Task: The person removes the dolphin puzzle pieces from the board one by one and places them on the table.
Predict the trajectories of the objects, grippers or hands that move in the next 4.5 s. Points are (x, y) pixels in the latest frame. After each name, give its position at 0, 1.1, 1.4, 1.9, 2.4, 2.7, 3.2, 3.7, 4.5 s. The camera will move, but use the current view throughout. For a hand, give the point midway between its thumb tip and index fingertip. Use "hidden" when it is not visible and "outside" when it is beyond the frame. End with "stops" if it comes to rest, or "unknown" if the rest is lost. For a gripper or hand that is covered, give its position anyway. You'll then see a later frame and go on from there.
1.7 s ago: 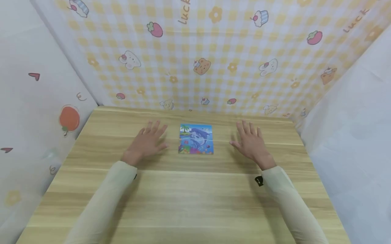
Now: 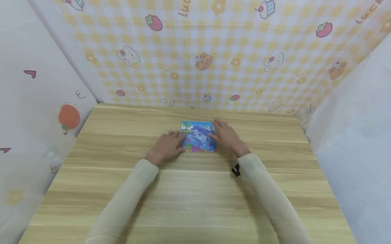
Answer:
palm tree corner puzzle piece: (188, 127) (188, 127) (188, 127) (187, 127) (187, 126) (186, 126) (187, 126) (193, 123) (223, 127)
right hand: (208, 128) (190, 128) (190, 126) (189, 125) (188, 125) (189, 125) (187, 123) (196, 120) (224, 123)

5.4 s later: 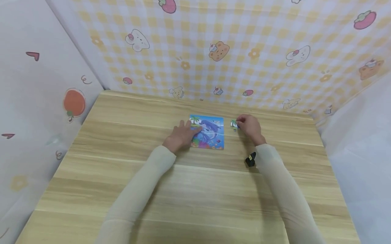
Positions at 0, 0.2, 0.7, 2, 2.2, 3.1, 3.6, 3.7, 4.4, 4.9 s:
dolphin head and back puzzle piece: (207, 123) (207, 123) (207, 123) (206, 122) (206, 122) (207, 122) (209, 117) (213, 117) (236, 120) (249, 125)
right hand: (236, 122) (235, 122) (224, 118) (205, 123) (205, 122) (206, 118) (212, 113) (215, 113) (239, 118) (252, 122)

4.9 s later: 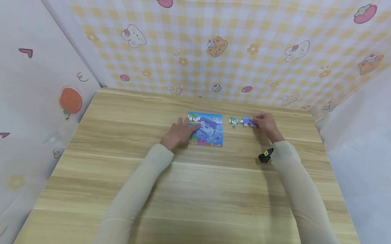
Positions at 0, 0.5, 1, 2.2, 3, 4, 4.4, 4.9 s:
sky and cloud corner puzzle piece: (216, 121) (216, 121) (216, 121) (216, 121) (216, 119) (228, 121) (242, 121) (258, 124)
right hand: (250, 119) (251, 120) (250, 120) (216, 120) (213, 121) (228, 116) (244, 118) (260, 120)

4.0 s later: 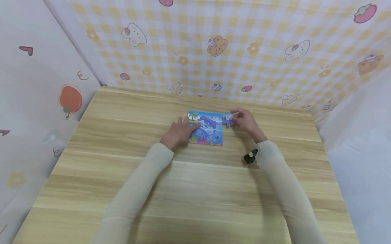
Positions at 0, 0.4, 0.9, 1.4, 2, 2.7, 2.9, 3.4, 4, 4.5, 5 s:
sky and cloud corner puzzle piece: (228, 121) (242, 121) (258, 123) (262, 126) stops
right hand: (228, 116) (244, 118) (260, 120) (265, 124) (265, 122) (218, 124) (208, 125) (196, 126) stops

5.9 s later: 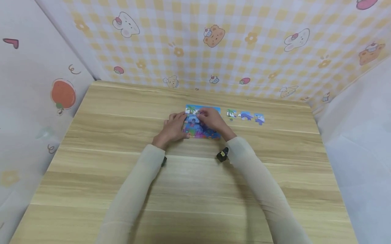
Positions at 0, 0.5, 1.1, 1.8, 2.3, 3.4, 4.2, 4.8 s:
blue water edge puzzle piece: (193, 119) (215, 121) (230, 126) stops
pale dolphin belly puzzle piece: (203, 122) (203, 122) (203, 122) (203, 122) (203, 122) (202, 120) (203, 120) (217, 121)
right hand: (195, 114) (219, 120) (233, 126) (235, 126) (227, 121) (201, 122) (203, 115) (219, 115)

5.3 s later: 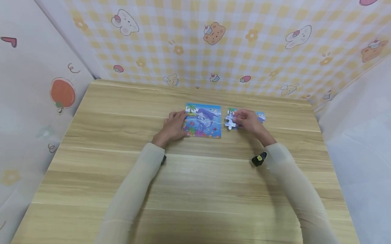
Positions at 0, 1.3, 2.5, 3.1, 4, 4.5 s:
pale dolphin belly puzzle piece: (230, 123) (248, 128) stops
right hand: (232, 119) (250, 125) (237, 120) (212, 119) (212, 119) (212, 123)

